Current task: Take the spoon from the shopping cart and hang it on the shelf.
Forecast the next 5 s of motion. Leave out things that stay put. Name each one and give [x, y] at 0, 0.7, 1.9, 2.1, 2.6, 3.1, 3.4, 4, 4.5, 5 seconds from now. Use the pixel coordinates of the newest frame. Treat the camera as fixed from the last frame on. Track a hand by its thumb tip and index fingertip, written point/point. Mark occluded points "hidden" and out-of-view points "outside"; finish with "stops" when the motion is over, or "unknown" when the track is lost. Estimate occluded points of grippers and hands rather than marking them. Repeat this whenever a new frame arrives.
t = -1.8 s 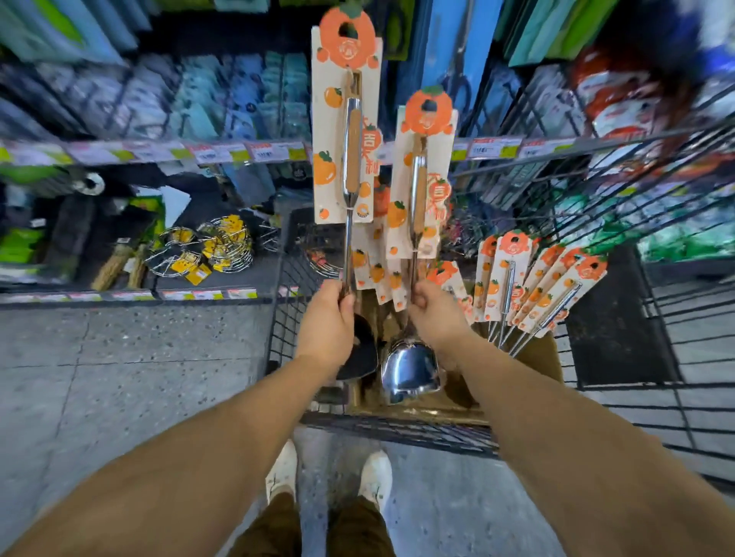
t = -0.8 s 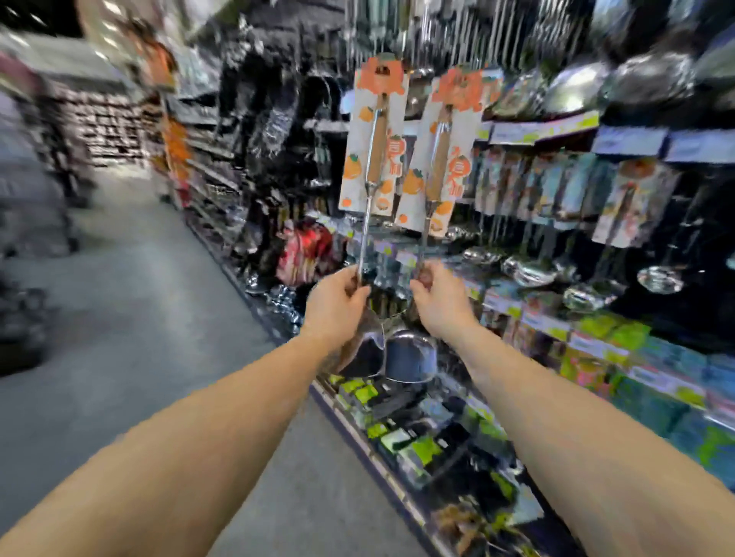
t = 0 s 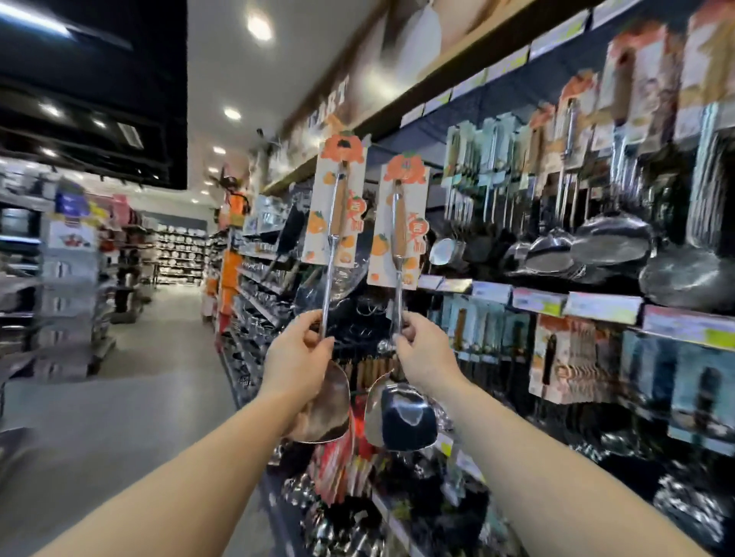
steel spatula with wooden handle and orange-print card: [400, 293] [475, 219] [536, 189] [527, 189] hidden hidden hidden hidden hidden hidden
steel spatula with wooden handle and orange-print card: [328, 281] [432, 224] [479, 201] [485, 202] [507, 186] [531, 177] [542, 185] [527, 186] hidden hidden
left hand: [330, 336]/[325, 309] [435, 255]/[434, 239] [486, 227]/[484, 211] [494, 227]/[492, 209] [504, 216]/[505, 207] [498, 226]/[499, 217] [503, 232]/[506, 221] [543, 231]/[543, 223] outside unknown
right hand: [396, 330]/[392, 313] [476, 241]/[479, 232] [533, 194]/[548, 181] [501, 200]/[512, 197] [516, 199]/[510, 201] [537, 189]/[534, 188] [541, 198]/[555, 188] [551, 205]/[565, 187] unknown

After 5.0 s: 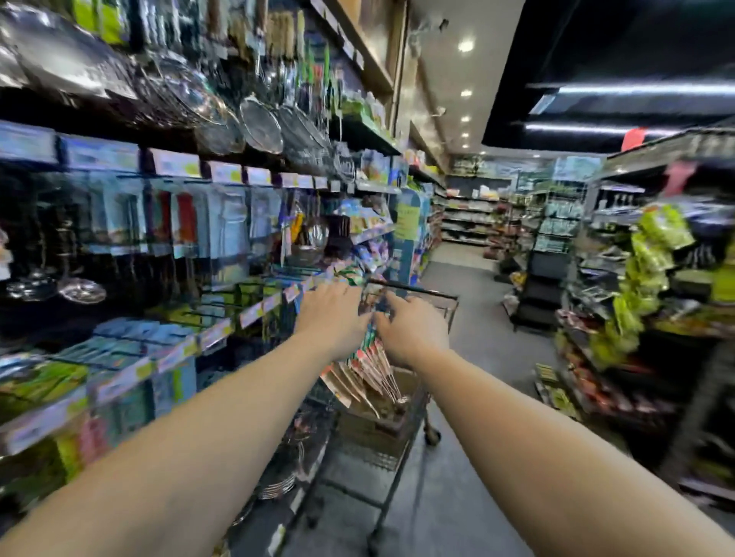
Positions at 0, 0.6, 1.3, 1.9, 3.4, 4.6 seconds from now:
steel spatula with wooden handle and orange-print card: hidden hidden hidden [367, 369] [350, 373] [339, 379]
steel spatula with wooden handle and orange-print card: hidden hidden hidden hidden [364, 366] [365, 393]
left hand: [372, 310]/[355, 296] [390, 314]/[380, 307] [383, 346]/[369, 341] [371, 376]/[357, 377] [376, 393]/[374, 399] [368, 399]/[371, 402]
right hand: [376, 310]/[384, 304] [402, 312]/[409, 306] [388, 339]/[386, 334] [383, 371]/[376, 370] [362, 382]/[367, 382] [376, 401]/[373, 405]

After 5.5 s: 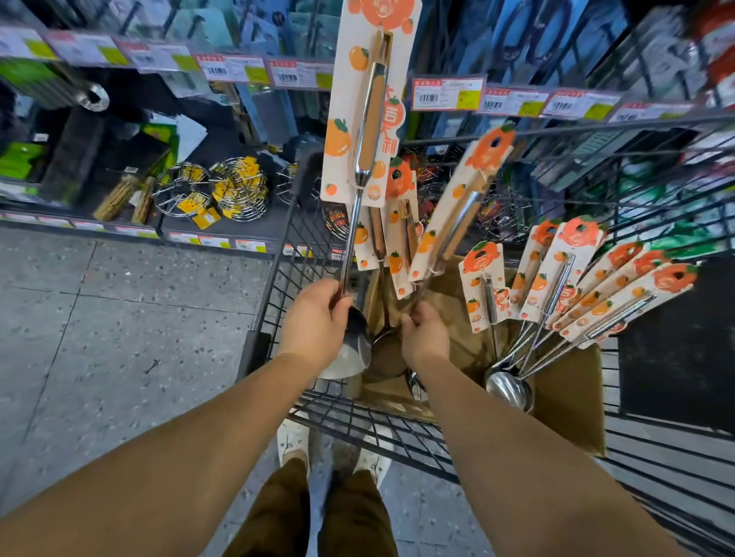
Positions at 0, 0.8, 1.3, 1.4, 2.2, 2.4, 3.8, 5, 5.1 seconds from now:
left hand: [346, 293]/[343, 301] outside unknown
right hand: [409, 316]/[405, 312] outside unknown

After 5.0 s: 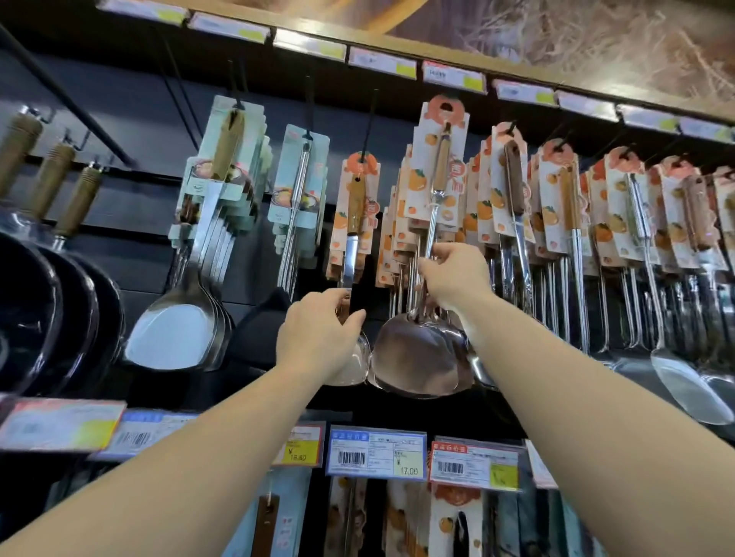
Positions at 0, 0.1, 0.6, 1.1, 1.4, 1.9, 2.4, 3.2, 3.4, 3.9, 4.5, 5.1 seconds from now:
steel spatula with wooden handle and orange-print card: [431, 239] [431, 236] [433, 240] [433, 241] [447, 234] hidden hidden hidden hidden hidden hidden hidden
left hand: [360, 305]/[345, 284] [359, 305]/[344, 284] [357, 312]/[343, 288] [368, 305]/[356, 281] [486, 332]/[466, 303] outside unknown
right hand: [421, 259]/[415, 267] [419, 254]/[418, 256] [429, 257]/[433, 259] [433, 267]/[448, 243] [532, 307]/[544, 278] outside unknown

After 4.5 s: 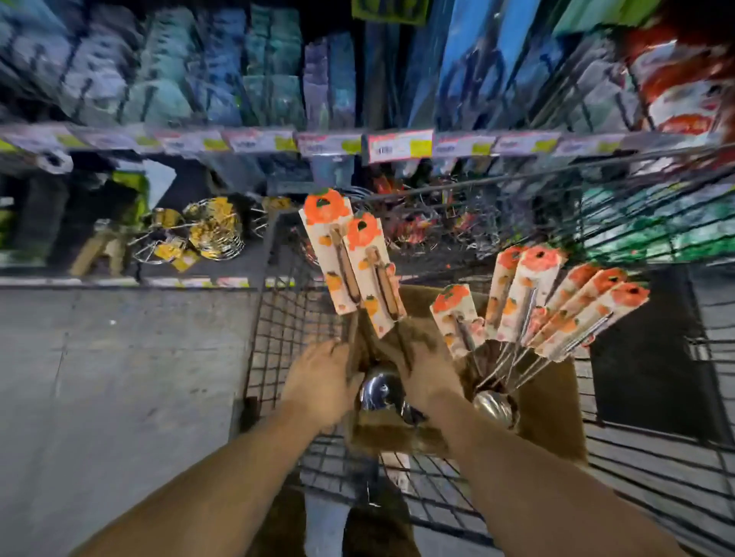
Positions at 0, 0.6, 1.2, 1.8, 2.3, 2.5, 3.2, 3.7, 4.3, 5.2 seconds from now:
steel spatula with wooden handle and orange-print card: [393, 319] [394, 304] [324, 270] [303, 256] outside hidden hidden hidden hidden hidden
steel spatula with wooden handle and orange-print card: [355, 301] [355, 301] [355, 301] [379, 289] [6, 125] hidden hidden hidden hidden hidden
left hand: [363, 368]/[351, 344] [365, 377]/[352, 353] [331, 359]/[334, 361] [311, 348]/[313, 348] outside unknown
right hand: [405, 365]/[410, 348] [392, 345]/[390, 342] [376, 340]/[373, 328] [385, 364]/[380, 361] [88, 332]/[81, 326] outside unknown

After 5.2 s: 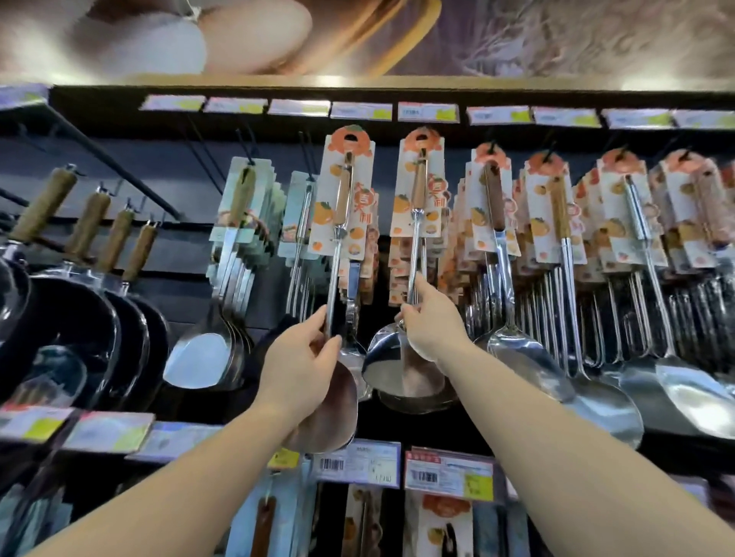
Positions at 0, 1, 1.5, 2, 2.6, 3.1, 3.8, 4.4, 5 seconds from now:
steel spatula with wooden handle and orange-print card: [334, 276] [342, 298] [345, 304] [391, 283] [432, 274] [418, 259] stops
steel spatula with wooden handle and orange-print card: [415, 253] [419, 258] [430, 266] [419, 266] [419, 266] hidden hidden hidden hidden
left hand: [338, 329]/[326, 292] [344, 352]/[336, 314] [347, 358]/[337, 319] [392, 350]/[403, 330] [378, 335]/[369, 310] [372, 329]/[360, 309] [371, 343]/[359, 326] [397, 350]/[371, 324] [403, 369]/[403, 365]
right hand: [407, 304]/[414, 266] [423, 305]/[428, 271] [427, 316]/[437, 284] [371, 318]/[367, 322] [420, 300]/[428, 266] [412, 279]/[412, 252] [414, 289]/[409, 267] [418, 336]/[442, 305] [439, 361]/[451, 342]

